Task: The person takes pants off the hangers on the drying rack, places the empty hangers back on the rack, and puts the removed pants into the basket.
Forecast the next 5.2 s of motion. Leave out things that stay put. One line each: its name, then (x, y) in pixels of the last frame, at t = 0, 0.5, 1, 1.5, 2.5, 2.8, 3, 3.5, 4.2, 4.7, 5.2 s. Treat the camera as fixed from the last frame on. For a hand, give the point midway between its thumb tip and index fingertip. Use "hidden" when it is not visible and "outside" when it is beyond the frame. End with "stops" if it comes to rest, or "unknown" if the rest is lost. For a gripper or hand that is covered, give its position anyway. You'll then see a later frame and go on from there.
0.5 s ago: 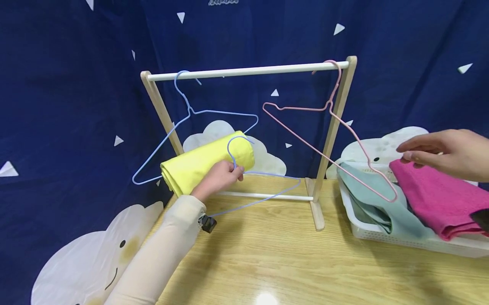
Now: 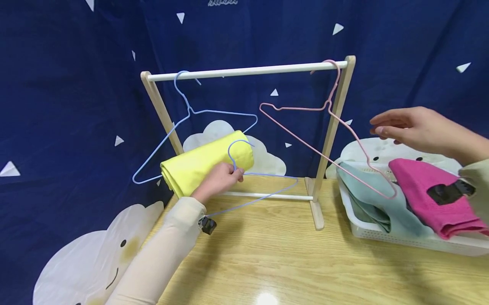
light blue wire hanger: (244, 183) (244, 186) (242, 188) (240, 189) (241, 192) (242, 197) (244, 195) (250, 192) (260, 194) (274, 185) (288, 165)
left hand: (244, 176) (244, 178) (243, 181) (240, 185) (242, 185) (246, 180) (247, 179) (254, 175) (265, 169) (274, 157) (280, 142)
right hand: (374, 128) (353, 105) (341, 102) stops

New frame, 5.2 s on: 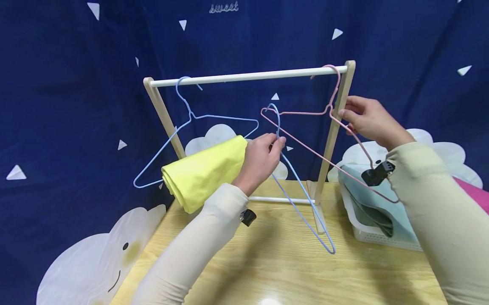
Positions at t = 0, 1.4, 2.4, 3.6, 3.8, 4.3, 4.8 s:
light blue wire hanger: (289, 169) (295, 143) (291, 139) stops
left hand: (281, 146) (295, 109) (292, 114) (258, 121) (243, 124) (219, 128) (191, 124)

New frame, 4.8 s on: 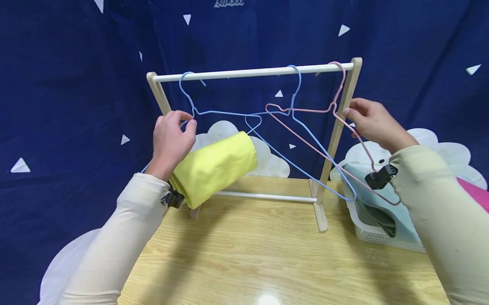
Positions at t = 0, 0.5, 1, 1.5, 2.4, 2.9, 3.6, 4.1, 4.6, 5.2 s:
left hand: (194, 120) (190, 119) (194, 117) (200, 116) (200, 113) (197, 115) (199, 116) (198, 114) (195, 113) (193, 108)

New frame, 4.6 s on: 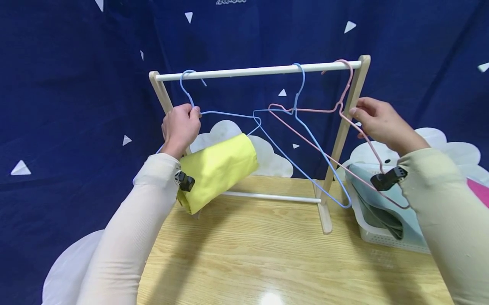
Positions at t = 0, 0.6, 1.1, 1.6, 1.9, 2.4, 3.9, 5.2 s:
light blue wire hanger: (198, 130) (196, 127) (193, 119) (198, 128) (203, 134) (211, 148) (244, 168) (255, 173)
folded yellow pants: (215, 171) (215, 167) (213, 161) (217, 173) (217, 179) (221, 195) (246, 218) (257, 222)
left hand: (197, 113) (196, 108) (192, 100) (199, 106) (206, 111) (212, 127) (247, 151) (258, 155)
right hand: (350, 109) (351, 109) (350, 109) (349, 108) (349, 108) (374, 101) (321, 179) (297, 219)

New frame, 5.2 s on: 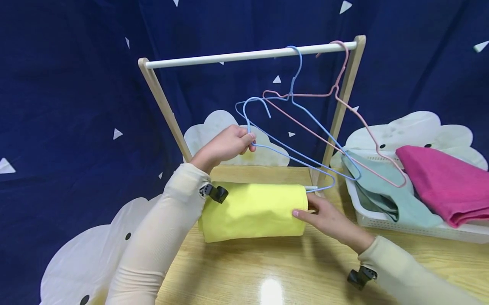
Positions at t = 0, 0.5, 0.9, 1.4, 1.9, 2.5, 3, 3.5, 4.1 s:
folded yellow pants: (254, 211) (259, 211) (259, 212) (260, 211) (262, 212) (270, 211) (271, 212) (271, 210) (272, 208)
right hand: (294, 207) (292, 209) (288, 205) (290, 201) (293, 199) (300, 196) (299, 195) (301, 193) (302, 191)

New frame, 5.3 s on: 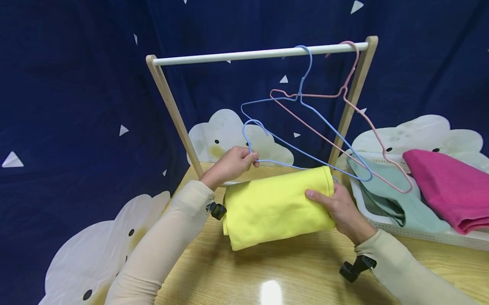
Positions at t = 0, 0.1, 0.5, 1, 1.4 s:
folded yellow pants: (279, 207) (278, 207) (277, 209) (279, 212) (278, 218)

